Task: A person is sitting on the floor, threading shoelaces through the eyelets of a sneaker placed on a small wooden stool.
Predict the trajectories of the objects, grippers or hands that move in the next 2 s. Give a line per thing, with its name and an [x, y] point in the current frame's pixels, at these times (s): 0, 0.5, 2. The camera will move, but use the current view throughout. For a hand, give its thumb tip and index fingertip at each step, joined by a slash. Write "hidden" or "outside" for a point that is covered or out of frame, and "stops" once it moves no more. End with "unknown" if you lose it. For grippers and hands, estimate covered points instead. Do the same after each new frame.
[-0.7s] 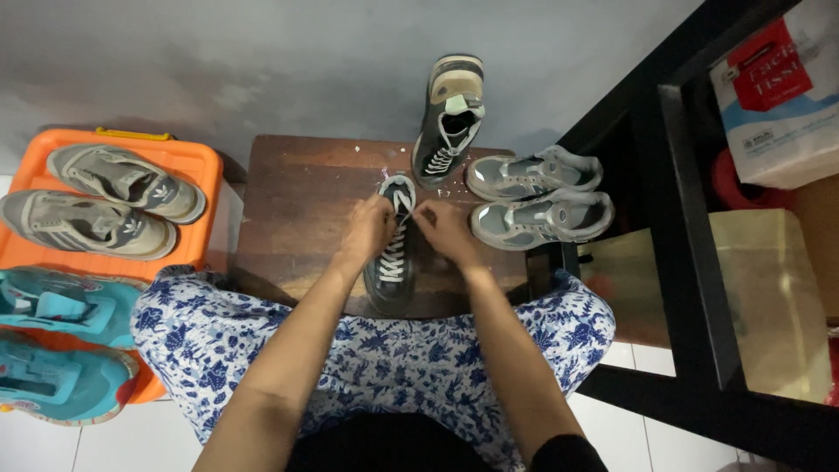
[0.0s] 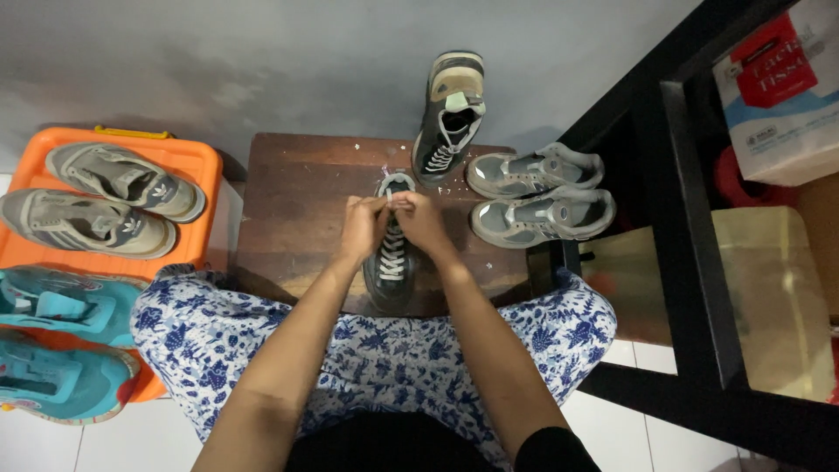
left hand: [388, 213]/[396, 207] [389, 213]/[395, 202] [389, 232]/[388, 225]
right hand: [394, 209]/[389, 201] [396, 207]/[400, 193] [411, 223]/[399, 217]

